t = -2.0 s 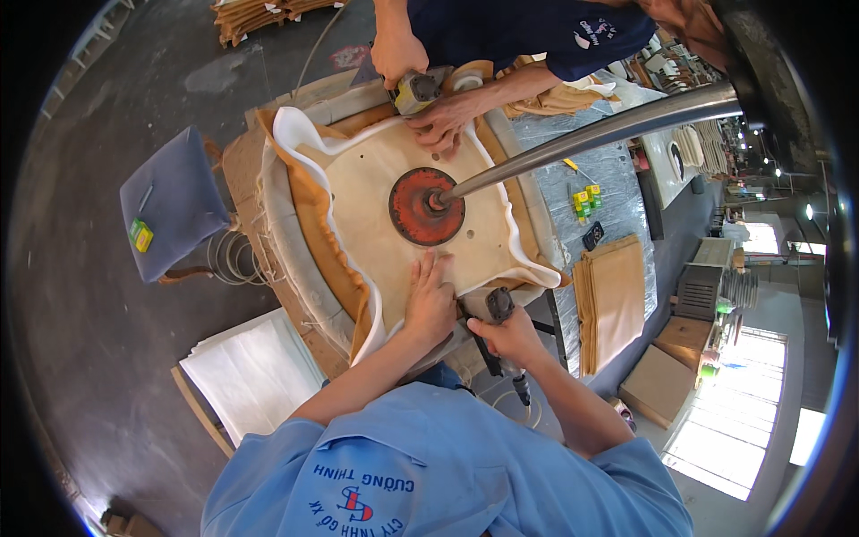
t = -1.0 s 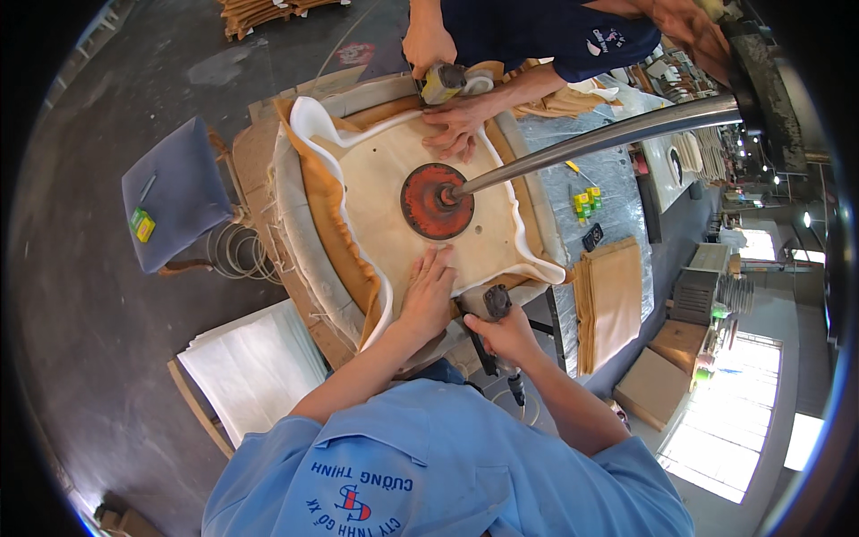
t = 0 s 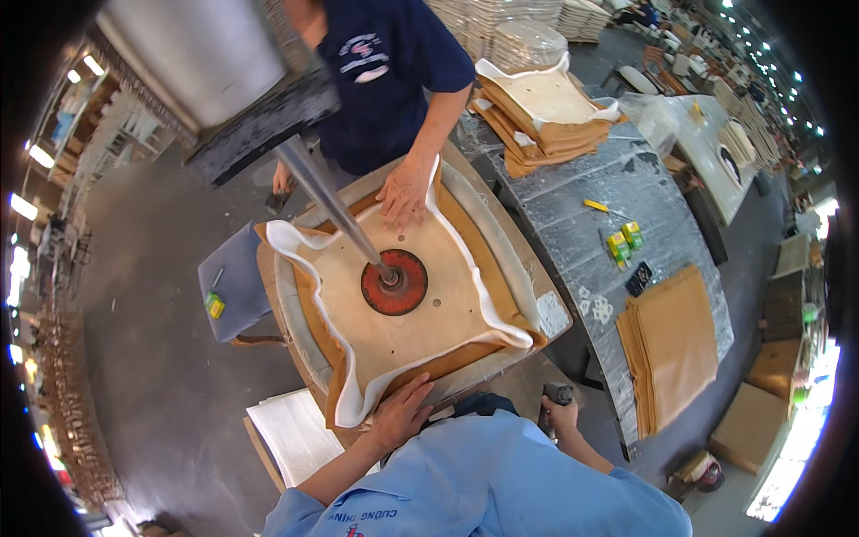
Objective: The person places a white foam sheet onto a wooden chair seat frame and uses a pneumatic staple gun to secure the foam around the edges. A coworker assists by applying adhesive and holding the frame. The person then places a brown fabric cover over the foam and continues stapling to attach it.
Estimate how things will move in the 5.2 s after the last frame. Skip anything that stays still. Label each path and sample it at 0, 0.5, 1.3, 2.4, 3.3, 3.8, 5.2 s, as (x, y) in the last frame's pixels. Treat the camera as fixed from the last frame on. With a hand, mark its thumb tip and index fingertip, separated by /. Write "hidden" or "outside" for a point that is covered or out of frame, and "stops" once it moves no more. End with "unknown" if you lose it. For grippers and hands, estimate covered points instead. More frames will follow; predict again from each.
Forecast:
grey pneumatic staple gun: (554, 401) (579, 374) (586, 403) (605, 293) (577, 296) (585, 286) (598, 293)
left hand: (430, 409)/(431, 384) (422, 381)/(421, 370) outside (629, 291)/(625, 284) (592, 300)/(584, 297) (591, 283)/(583, 288) (566, 341)/(557, 337)
right hand: (539, 397)/(550, 393) (570, 367)/(577, 366) (589, 398)/(592, 393) (624, 263)/(605, 268) (588, 273)/(574, 287) (599, 280)/(585, 291) (631, 312)/(635, 307)

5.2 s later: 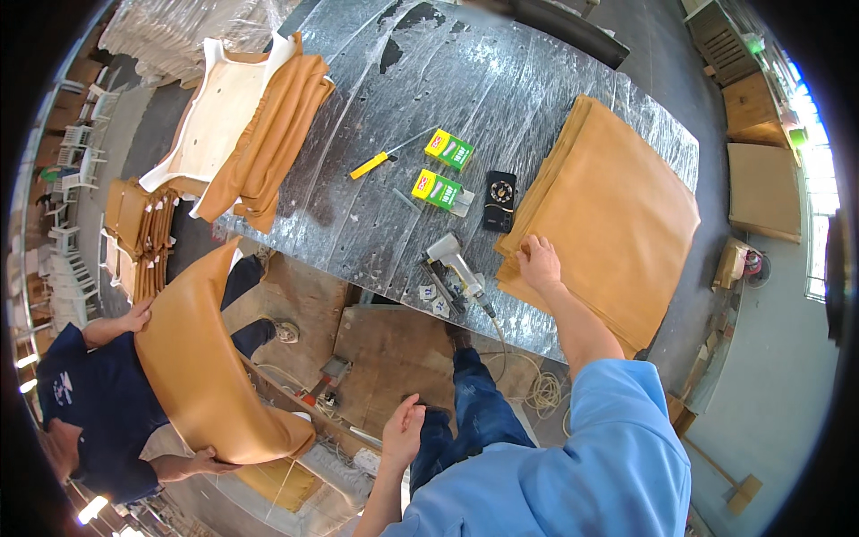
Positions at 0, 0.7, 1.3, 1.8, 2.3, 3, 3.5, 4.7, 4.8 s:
brown fabric cover sheet: (611, 222) (671, 237) (622, 277) (410, 400) outside outside (130, 499) (239, 451) (249, 452)
square padded seat mold: (282, 477) (251, 474) (257, 508) (259, 498) (262, 523) outside stops
left hand: (421, 410)/(417, 397) (372, 454)/(360, 439) (365, 485)/(352, 475) (347, 492)/(327, 489) (352, 508)/(331, 496) (270, 514)/(275, 508) unknown
right hand: (518, 253)/(522, 238) (759, 274)/(757, 269) unknown

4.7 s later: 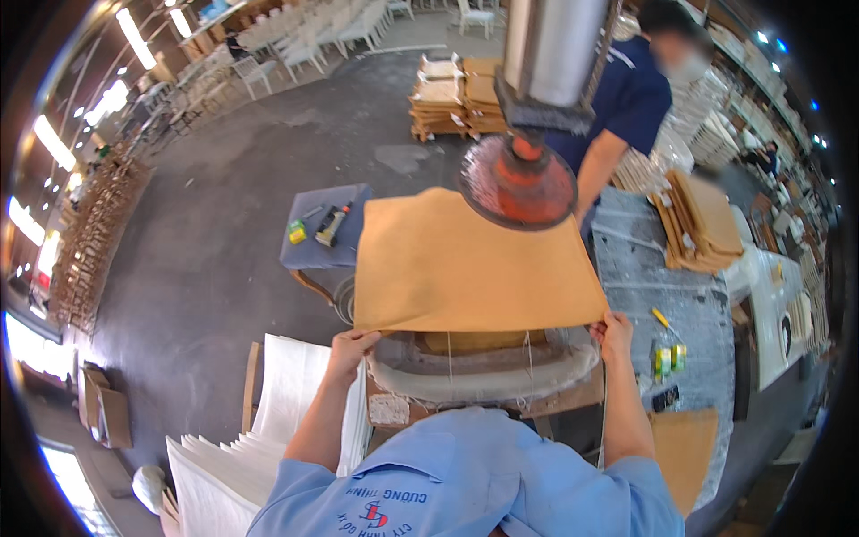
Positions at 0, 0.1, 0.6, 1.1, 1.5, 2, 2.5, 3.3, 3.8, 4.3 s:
brown fabric cover sheet: (472, 266) (480, 279) (483, 307) (483, 313) (483, 315) (486, 314) (469, 293) stops
white foam sheet with wooden seat board: (204, 497) (204, 497) (204, 497) (204, 497) (204, 497) (204, 497) (204, 497) outside outside (211, 536)
left hand: (378, 332)/(379, 334) (376, 334)/(381, 339) (368, 371)/(370, 367) (365, 383)/(367, 377) (369, 391)/(369, 382) (463, 408)/(473, 384) (475, 400)/(482, 371) (297, 536)/(261, 530) (287, 535)/(263, 519) (275, 534)/(249, 517)
right hand: (607, 307)/(604, 310) (613, 315)/(610, 318) (609, 369)/(606, 373) (603, 385)/(600, 389) (599, 388)/(597, 391) (532, 399)/(534, 388) (519, 395)/(517, 378) (528, 359)/(529, 348) (528, 361)/(535, 347) (523, 366)/(536, 351)

